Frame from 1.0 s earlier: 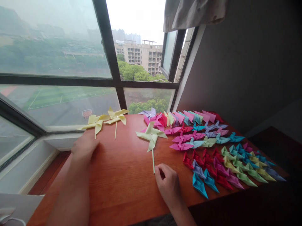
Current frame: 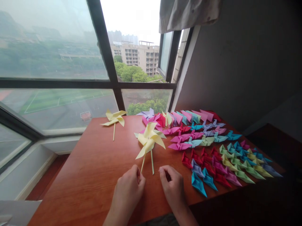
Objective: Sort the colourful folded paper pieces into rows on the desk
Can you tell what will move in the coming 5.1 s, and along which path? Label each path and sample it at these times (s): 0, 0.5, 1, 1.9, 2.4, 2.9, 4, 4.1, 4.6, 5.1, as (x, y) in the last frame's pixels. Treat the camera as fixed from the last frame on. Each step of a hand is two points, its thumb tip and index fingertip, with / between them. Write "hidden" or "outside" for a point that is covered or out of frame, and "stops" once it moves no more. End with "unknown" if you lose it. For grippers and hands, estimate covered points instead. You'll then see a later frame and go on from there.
yellow paper pinwheel: (148, 141) (148, 145) (152, 144) (153, 143) (153, 147) stops
yellow paper pinwheel: (115, 118) (115, 118) (115, 118) (115, 118) (115, 118) hidden (155, 149) (154, 152) (156, 155) (152, 140)
left hand: (138, 175)/(138, 180) (142, 177)/(141, 180) (147, 175)/(146, 178) (153, 177)/(157, 180) (118, 137)/(115, 138) unknown

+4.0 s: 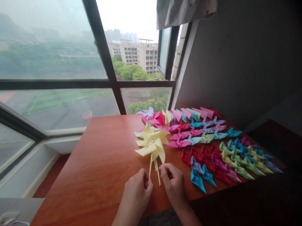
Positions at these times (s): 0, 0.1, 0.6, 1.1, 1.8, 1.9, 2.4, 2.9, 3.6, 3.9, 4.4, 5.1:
yellow paper pinwheel: (153, 146) (153, 150) (155, 152) (151, 138) (152, 131) stops
left hand: (147, 180)/(147, 185) (147, 184)/(147, 188) (149, 191)/(151, 196) (149, 174)/(150, 177) (147, 151)/(145, 156) (141, 150)/(139, 155) (132, 146)/(130, 150) (130, 140)/(129, 144) (130, 143)/(130, 146) stops
right hand: (163, 167)/(159, 173) (164, 167)/(160, 173) (165, 168)/(161, 174) (165, 168)/(161, 173) (164, 168)/(160, 173) (163, 168)/(160, 174) (141, 165)/(139, 171) (118, 152)/(115, 156) (123, 153)/(122, 159) stops

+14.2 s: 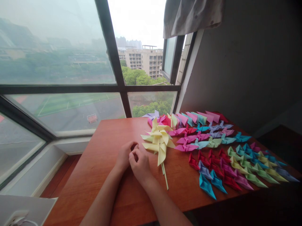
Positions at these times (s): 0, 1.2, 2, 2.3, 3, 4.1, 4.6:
yellow paper pinwheel: (159, 146) (159, 146) (159, 146) (159, 146) (159, 146) (159, 145) (156, 134)
yellow paper pinwheel: (158, 132) (158, 132) (158, 132) (158, 132) (158, 131) (121, 124) (121, 123)
left hand: (138, 146)/(139, 149) (139, 147)/(139, 151) (140, 149)/(142, 150) (140, 149)/(142, 150) (156, 153)/(153, 159) (112, 140)/(109, 138) (144, 147)/(143, 153)
right hand: (132, 155)/(131, 159) (138, 155)/(136, 157) (165, 151)/(164, 156) (165, 151)/(164, 156) (164, 154)/(163, 159) (165, 169)/(167, 175) (159, 160)/(160, 166)

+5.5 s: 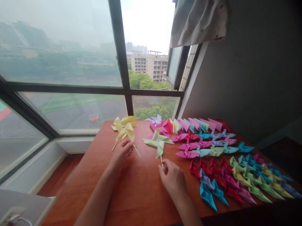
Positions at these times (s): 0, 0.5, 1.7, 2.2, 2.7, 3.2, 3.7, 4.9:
pale green paper pinwheel: (158, 142) (158, 140) (117, 120) (125, 123) stops
yellow paper pinwheel: (125, 129) (106, 135) stops
pink paper pinwheel: (159, 128) (159, 128) (159, 128) (161, 129) (155, 130) (150, 131) (119, 131) (96, 148)
lavender paper pinwheel: (156, 120) (156, 120) (156, 120) (156, 120) (156, 120) (156, 120) (156, 120) (139, 125)
left hand: (134, 143)/(134, 147) (118, 143)/(117, 146) (128, 142)/(128, 146) (119, 139)/(116, 144) (138, 148)/(137, 151) (148, 153)/(150, 154) (129, 149)/(128, 153) (120, 172)/(121, 165)
right hand: (161, 166)/(161, 167) (165, 171)/(164, 175) (158, 154)/(158, 151) (160, 153)/(160, 149) (158, 154)/(159, 153) (153, 157)/(153, 159) (152, 149)/(154, 149) (145, 140)/(145, 138)

